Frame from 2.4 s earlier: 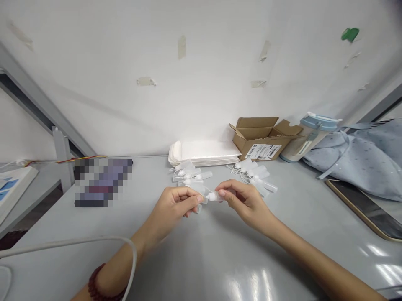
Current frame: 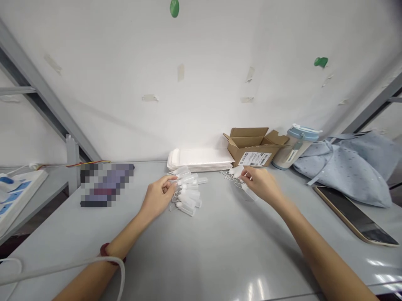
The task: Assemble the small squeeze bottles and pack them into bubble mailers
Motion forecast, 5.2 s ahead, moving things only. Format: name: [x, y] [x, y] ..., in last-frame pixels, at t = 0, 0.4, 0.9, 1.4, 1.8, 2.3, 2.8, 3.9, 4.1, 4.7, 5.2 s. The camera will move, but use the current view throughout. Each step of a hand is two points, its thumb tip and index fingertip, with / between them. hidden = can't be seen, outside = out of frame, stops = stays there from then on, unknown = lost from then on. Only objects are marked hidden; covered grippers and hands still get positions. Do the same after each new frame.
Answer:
small translucent squeeze bottle: [249, 192] [251, 193] [231, 196] [215, 201] [218, 201] [216, 202] [219, 198] [218, 204] stops
left hand: [175, 184]/[178, 179] [172, 181]/[175, 177] [183, 188]/[187, 185] [196, 202]/[201, 207] [198, 201]/[200, 208] [197, 197]/[198, 209] [198, 195]/[199, 215] [199, 198]/[202, 209] [200, 198]/[198, 213] [201, 198]/[196, 217] [200, 199]/[202, 212]
right hand: [243, 176]/[243, 180] [248, 188]/[252, 191] [230, 195]/[240, 201] [217, 200]/[222, 213] [219, 200]/[222, 214] [220, 202]/[222, 215] [220, 199]/[222, 213] [219, 204]/[220, 219] [217, 204]/[216, 222] stops

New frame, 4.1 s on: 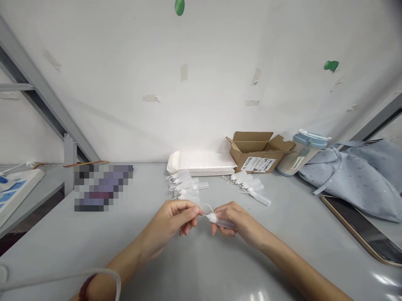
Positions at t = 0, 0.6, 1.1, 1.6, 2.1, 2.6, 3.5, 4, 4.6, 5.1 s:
left hand: [200, 207]/[198, 224] [202, 208]/[196, 228] [201, 209]/[203, 223] [202, 208]/[200, 226] [202, 208]/[204, 221] [201, 208]/[204, 220] [206, 219]/[206, 235] [206, 222]/[206, 219] [208, 222]/[205, 233] [203, 219]/[207, 215]

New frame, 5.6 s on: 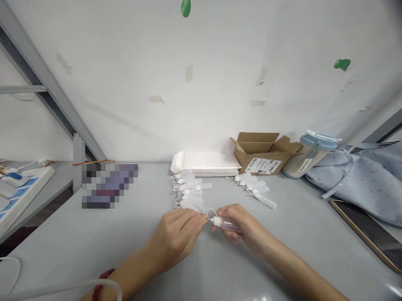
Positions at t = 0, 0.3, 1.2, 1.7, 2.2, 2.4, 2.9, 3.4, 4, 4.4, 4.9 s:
small translucent squeeze bottle: [225, 224] [192, 179] [189, 180] [189, 180] [189, 180] [189, 180] hidden hidden hidden hidden hidden
small translucent squeeze bottle: hidden hidden hidden hidden hidden [247, 189] [225, 199] [221, 205] [219, 208] stops
left hand: [200, 222]/[206, 226] [175, 186]/[180, 188] [167, 180]/[169, 173] [181, 193]/[190, 189] [181, 194]/[189, 186] [182, 194]/[189, 186] [202, 207]/[204, 203] [204, 210]/[204, 218] stops
right hand: [221, 208]/[219, 229] [247, 178]/[245, 178] [244, 184]/[239, 176] [243, 188]/[237, 186] [247, 188]/[239, 186] [247, 188]/[238, 186] [225, 200]/[216, 195] [222, 207]/[212, 201] [220, 210]/[210, 203] stops

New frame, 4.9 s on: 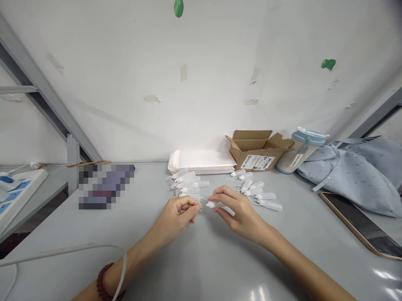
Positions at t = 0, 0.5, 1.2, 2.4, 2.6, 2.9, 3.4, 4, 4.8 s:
small translucent squeeze bottle: [216, 205] [215, 208] [213, 208] [211, 209] [210, 209] [192, 187] [203, 192] stops
small translucent squeeze bottle: [246, 185] [246, 185] [246, 185] [246, 185] [246, 185] [246, 186] [245, 188] [244, 186] [222, 195]
left hand: [201, 206]/[199, 214] [201, 207]/[198, 217] [201, 208]/[199, 217] [201, 209]/[200, 219] [199, 204]/[197, 216] [180, 186]/[178, 197] [177, 185]/[178, 184] [183, 189]/[183, 188] [194, 199]/[195, 195]
right hand: [218, 208]/[207, 202] [219, 209]/[207, 205] [214, 210]/[203, 201] [216, 212]/[203, 204] [214, 213]/[203, 203] [232, 190]/[221, 182] [254, 188]/[241, 183] [249, 187]/[238, 184] [223, 197]/[215, 194]

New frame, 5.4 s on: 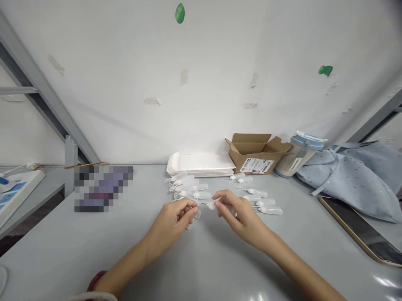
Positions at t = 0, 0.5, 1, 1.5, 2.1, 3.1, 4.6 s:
small translucent squeeze bottle: [216, 206] [216, 214] [214, 216] [214, 216] [214, 217] [214, 226] [216, 223]
left hand: [198, 208]/[199, 215] [200, 204]/[197, 221] [200, 204]/[197, 222] [200, 204]/[196, 221] [200, 204]/[196, 222] [200, 222]/[199, 239] [203, 221]/[204, 233]
right hand: [217, 204]/[213, 204] [216, 202]/[213, 209] [213, 204]/[211, 213] [213, 203]/[212, 213] [213, 204]/[212, 214] [211, 208]/[211, 219] [213, 205]/[210, 217]

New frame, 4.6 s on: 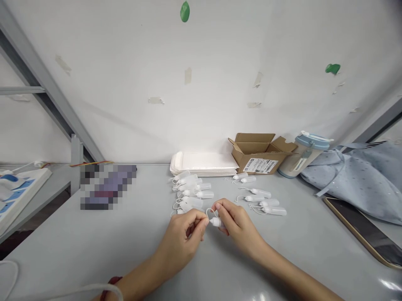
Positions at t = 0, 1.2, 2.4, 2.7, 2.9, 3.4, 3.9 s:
small translucent squeeze bottle: [219, 222] [187, 181] stops
thin white tethered tip cap: hidden hidden hidden [253, 190] [253, 182] [211, 210] [206, 221]
left hand: [207, 220]/[207, 232] [181, 188]/[177, 180] [186, 193]/[183, 184] [187, 195]/[187, 188] [188, 196]/[188, 190] [203, 208]/[206, 204] [207, 210]/[208, 220]
right hand: [216, 204]/[213, 216] [259, 184]/[251, 185] [254, 190]/[252, 191] [260, 191]/[255, 195] [256, 183]/[253, 186] [212, 208]/[216, 215] [209, 215]/[211, 223]

